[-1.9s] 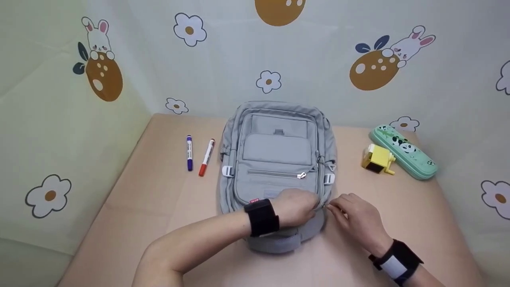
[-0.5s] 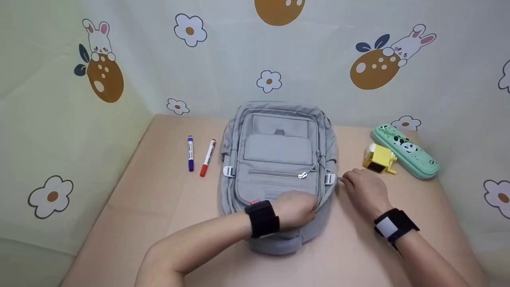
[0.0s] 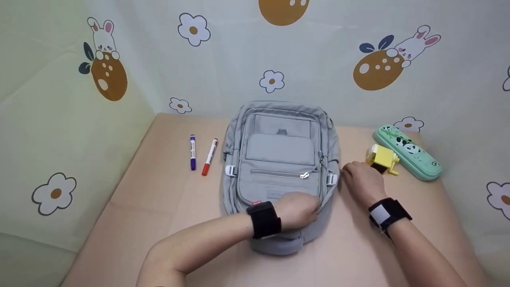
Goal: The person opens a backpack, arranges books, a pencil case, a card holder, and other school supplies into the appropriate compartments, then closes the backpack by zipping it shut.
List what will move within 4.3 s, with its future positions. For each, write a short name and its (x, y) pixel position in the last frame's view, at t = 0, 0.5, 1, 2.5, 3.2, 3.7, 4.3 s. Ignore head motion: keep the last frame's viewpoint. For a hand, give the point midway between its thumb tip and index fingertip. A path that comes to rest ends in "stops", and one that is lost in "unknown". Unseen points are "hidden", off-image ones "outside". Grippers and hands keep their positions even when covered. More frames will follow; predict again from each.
left hand: (310, 218) (311, 220) (306, 217) (307, 167) (307, 167) (307, 168) (306, 204)
right hand: (339, 173) (340, 175) (345, 170) (324, 165) (325, 169) (322, 177) (325, 179)

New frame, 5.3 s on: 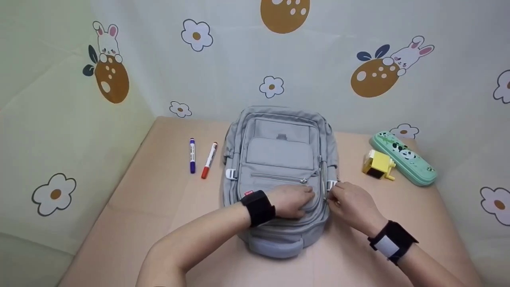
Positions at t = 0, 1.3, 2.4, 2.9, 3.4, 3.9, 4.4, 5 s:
left hand: (306, 205) (276, 206) (279, 207) (261, 220) (257, 219) (256, 219) (243, 215) (235, 207)
right hand: (327, 203) (329, 203) (320, 221) (318, 221) (311, 226) (285, 226) stops

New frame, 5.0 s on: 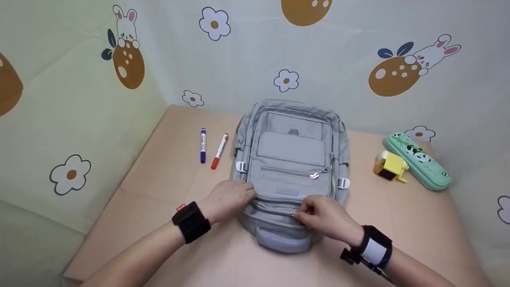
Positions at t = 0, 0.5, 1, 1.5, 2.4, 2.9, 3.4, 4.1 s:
left hand: (243, 199) (249, 199) (251, 200) (250, 201) (266, 218) (263, 212) (237, 197) (237, 198)
right hand: (295, 220) (272, 217) (278, 214) (290, 218) (290, 215) (290, 215) (291, 215) (265, 215)

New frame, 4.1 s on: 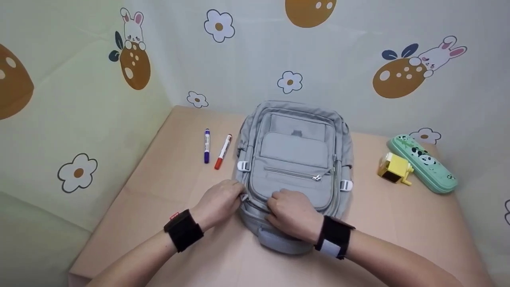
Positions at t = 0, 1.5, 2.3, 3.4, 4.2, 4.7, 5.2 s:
left hand: (240, 198) (239, 173) (239, 170) (247, 145) (260, 172) (259, 163) (263, 139)
right hand: (266, 215) (256, 205) (245, 189) (250, 194) (254, 188) (299, 191) (331, 165)

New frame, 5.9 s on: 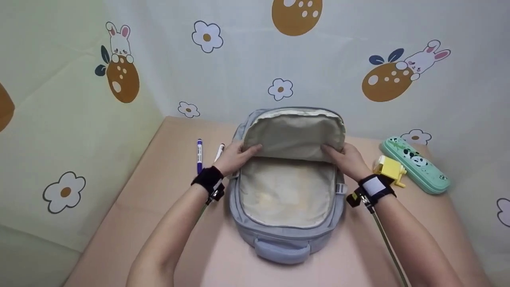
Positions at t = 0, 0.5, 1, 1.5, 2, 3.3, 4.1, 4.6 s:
yellow pencil sharpener: (389, 169) (389, 169) (384, 168) (382, 169) (383, 172) (265, 173) (263, 162) (266, 160)
left hand: (254, 152) (250, 148) (250, 148) (254, 148) (256, 147) (259, 135) stops
right hand: (322, 150) (329, 153) (378, 166) (378, 171) (378, 177) (262, 172) (264, 164) (268, 170)

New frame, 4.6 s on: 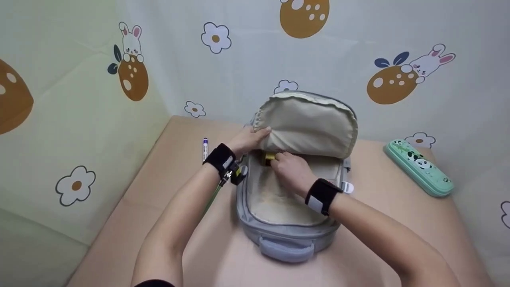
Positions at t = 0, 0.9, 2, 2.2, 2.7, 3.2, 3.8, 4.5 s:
green panda pencil case: (418, 167) (414, 163) (408, 167) (406, 169) (407, 138) (325, 172) (313, 191) (308, 180)
right hand: (274, 169) (414, 170) (414, 182) (411, 182) (412, 152) (340, 187) (316, 200) (302, 184)

